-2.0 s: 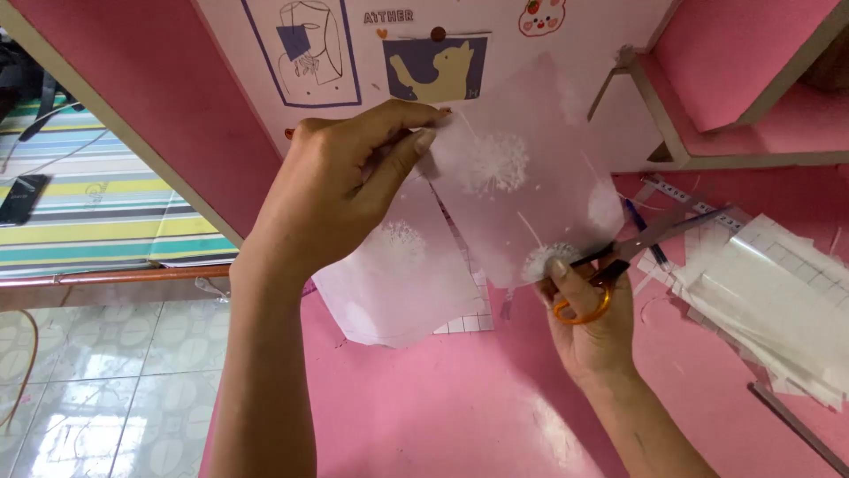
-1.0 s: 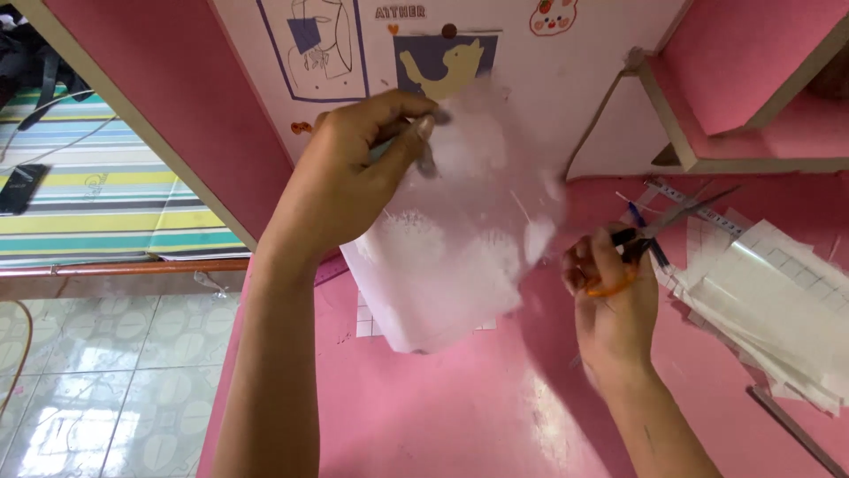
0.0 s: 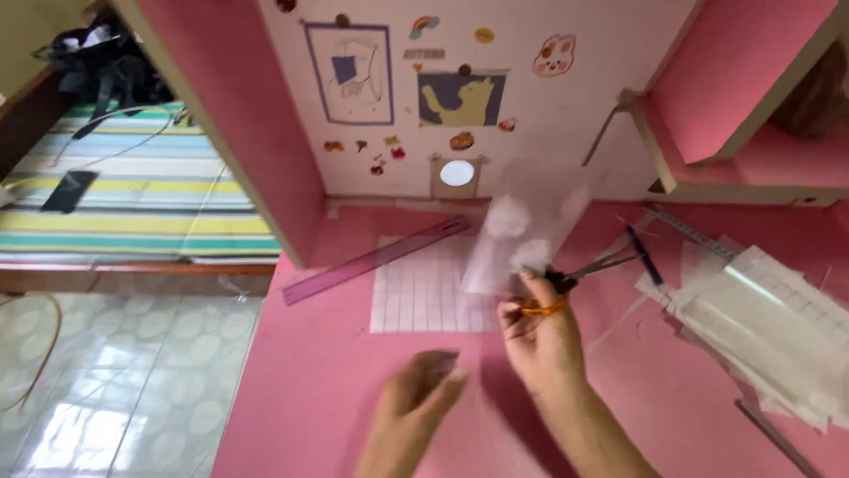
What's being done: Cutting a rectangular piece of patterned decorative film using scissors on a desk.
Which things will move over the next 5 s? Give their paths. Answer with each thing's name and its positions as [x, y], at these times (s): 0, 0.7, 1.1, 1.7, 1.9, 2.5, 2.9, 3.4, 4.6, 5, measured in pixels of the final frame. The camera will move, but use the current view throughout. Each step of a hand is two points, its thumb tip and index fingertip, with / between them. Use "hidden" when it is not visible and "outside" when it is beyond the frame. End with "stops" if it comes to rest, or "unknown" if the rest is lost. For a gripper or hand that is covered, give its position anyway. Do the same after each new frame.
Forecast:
translucent dandelion-patterned film: [520, 232] [479, 293] [479, 239] [453, 250] [461, 249] [454, 268] [444, 163] [469, 214] [441, 179] [378, 151]
orange-handled scissors: [568, 281] [521, 417] [478, 331] [454, 300] [459, 307] [523, 299] [584, 164] [591, 229] [548, 231] [503, 253]
left hand: [461, 376]/[459, 357] [426, 284]/[434, 250] [423, 243]/[426, 227] [417, 252]/[405, 216] [406, 242]/[403, 218] [421, 246]/[413, 268] [540, 251]/[534, 235] [520, 381]/[521, 384] [487, 245]/[439, 182] [472, 208]/[436, 157]
right hand: [522, 275]/[542, 271] [502, 439]/[480, 399] [471, 354]/[447, 322] [452, 313]/[432, 310] [467, 319]/[435, 319] [479, 314]/[501, 252] [574, 142]/[500, 127] [536, 244]/[553, 237] [529, 234]/[521, 240] [477, 265]/[470, 263]

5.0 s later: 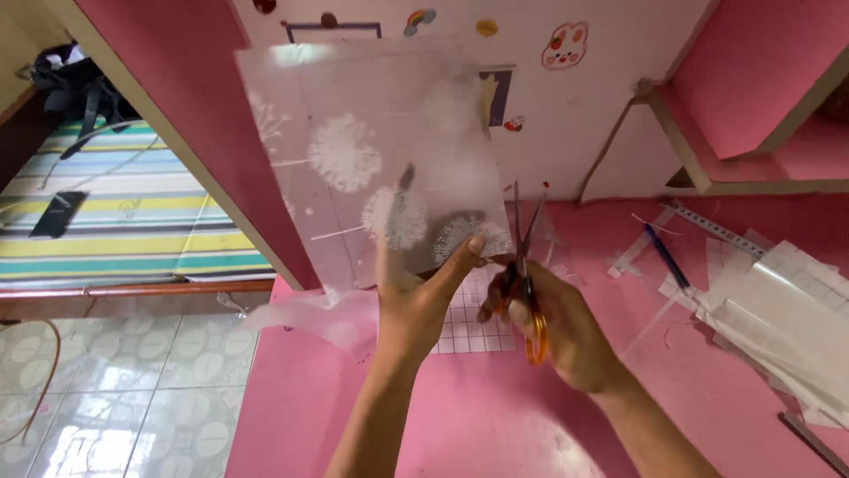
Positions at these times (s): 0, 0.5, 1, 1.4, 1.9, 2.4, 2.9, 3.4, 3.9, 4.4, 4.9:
translucent dandelion-patterned film: [378, 173] [359, 192] [365, 197] [373, 199] stops
orange-handled scissors: [524, 279] [506, 315] [514, 316] [514, 310] [516, 308] [516, 307] [516, 307] stops
left hand: [490, 234]/[444, 175] [473, 250]/[403, 177] [481, 256]/[416, 183] [487, 256]/[420, 184] [488, 256]/[422, 185] [490, 257]/[422, 186] [488, 257]/[422, 188] [487, 257]/[419, 189] stops
right hand: [495, 294]/[487, 290] [495, 333]/[473, 308] [507, 337]/[482, 314] [508, 334]/[485, 313] [509, 334]/[484, 313] [509, 334]/[485, 314] [508, 335]/[485, 318] [505, 335]/[484, 317] stops

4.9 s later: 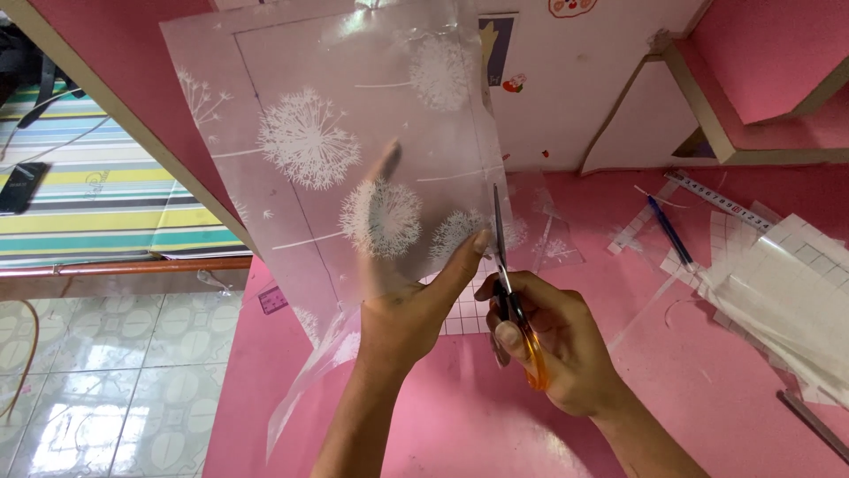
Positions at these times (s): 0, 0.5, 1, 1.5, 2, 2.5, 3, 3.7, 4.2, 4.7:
translucent dandelion-patterned film: [349, 167] [349, 167] [349, 167] [348, 169] [347, 169] [346, 169] [346, 170] [346, 171] [347, 171] [370, 179]
left hand: [480, 234]/[397, 155] [480, 231]/[397, 154] [479, 233]/[396, 155] [479, 234]/[395, 155] [476, 238]/[394, 155] [476, 238]/[395, 157] [475, 238]/[393, 156] [475, 232]/[396, 152] [472, 234]/[392, 155] [493, 249]/[416, 163]

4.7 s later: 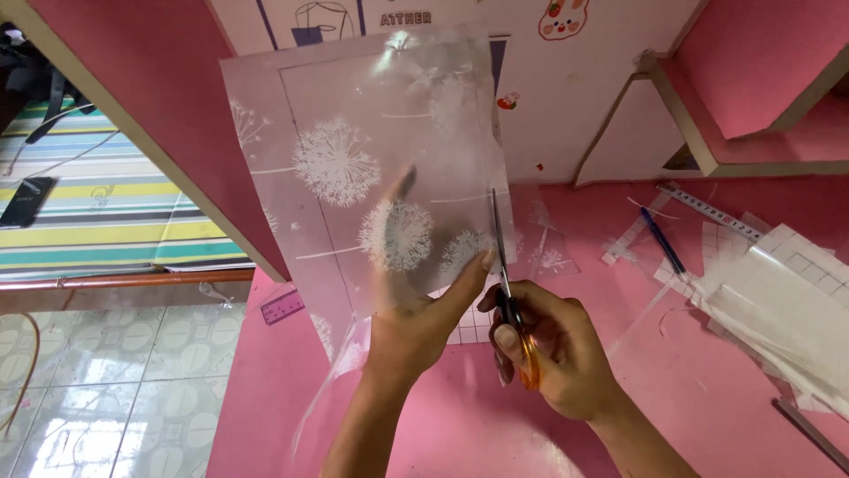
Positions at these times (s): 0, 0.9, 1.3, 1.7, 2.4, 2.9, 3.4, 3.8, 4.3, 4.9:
translucent dandelion-patterned film: [371, 193] [387, 193] [387, 193] [387, 194] [386, 196] [386, 195] [386, 195] [386, 195] [398, 200] [401, 202]
orange-handled scissors: [507, 295] [515, 290] [515, 290] [514, 289] [515, 289] [515, 289] [514, 289] [514, 289] [519, 286] [523, 287]
left hand: [488, 258]/[414, 177] [500, 265]/[428, 184] [502, 265]/[430, 183] [499, 262]/[425, 182] [499, 261]/[429, 182] [498, 260]/[426, 183] [497, 260]/[460, 209] [497, 260]/[459, 209] [509, 268]/[432, 186] [515, 271]/[445, 188]
right hand: [494, 324]/[484, 316] [504, 322]/[491, 306] [504, 322]/[489, 309] [503, 321]/[489, 307] [502, 323]/[490, 312] [501, 320]/[490, 311] [501, 319]/[491, 312] [500, 320]/[489, 311] [504, 318]/[491, 304] [508, 318]/[496, 301]

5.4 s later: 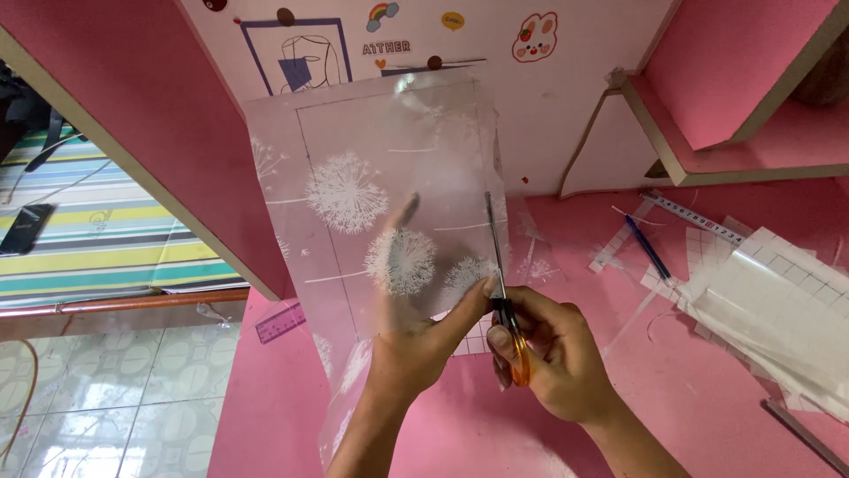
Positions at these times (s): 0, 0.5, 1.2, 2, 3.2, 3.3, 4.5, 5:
translucent dandelion-patterned film: [379, 222] [379, 222] [387, 230] [388, 233] [417, 286] [404, 280] [421, 277] [429, 301]
orange-handled scissors: [504, 297] [504, 297] [509, 296] [510, 295] [506, 323] [506, 322] [521, 330] [530, 334]
left hand: [489, 284]/[417, 204] [489, 288]/[412, 208] [495, 285]/[424, 205] [493, 285]/[419, 204] [419, 242]/[424, 200] [417, 242]/[422, 177] [447, 236]/[441, 201] [451, 281]/[459, 229]
right hand: [492, 330]/[480, 315] [493, 331]/[480, 315] [496, 325]/[486, 315] [497, 326]/[486, 317] [500, 363]/[488, 347] [498, 366]/[484, 345] [508, 366]/[499, 337] [516, 374]/[504, 348]

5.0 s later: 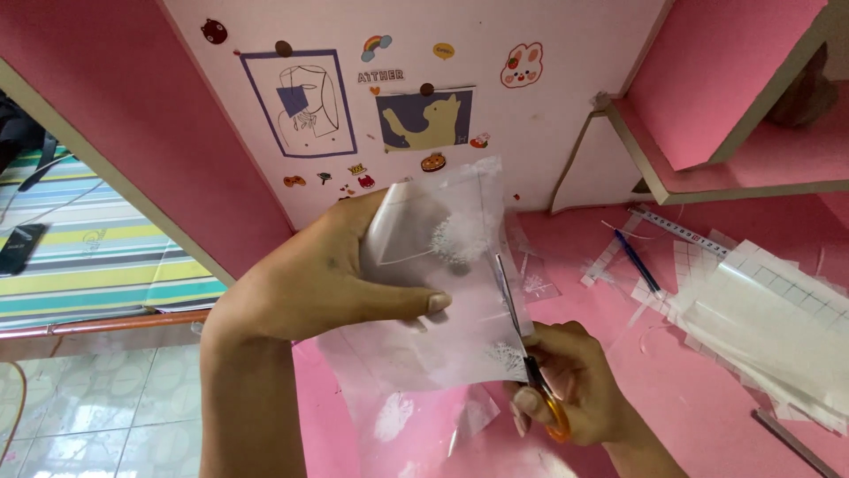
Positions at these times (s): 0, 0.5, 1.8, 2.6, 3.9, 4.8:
orange-handled scissors: [525, 353] [522, 339] [515, 324] stops
left hand: [448, 306]/[454, 255] [453, 290]/[457, 238] [460, 276]/[450, 258] stops
right hand: [513, 394]/[501, 368] [501, 373]/[500, 346] [497, 357]/[501, 353] [497, 355]/[498, 351] [496, 360]/[496, 345] [498, 361]/[490, 334]

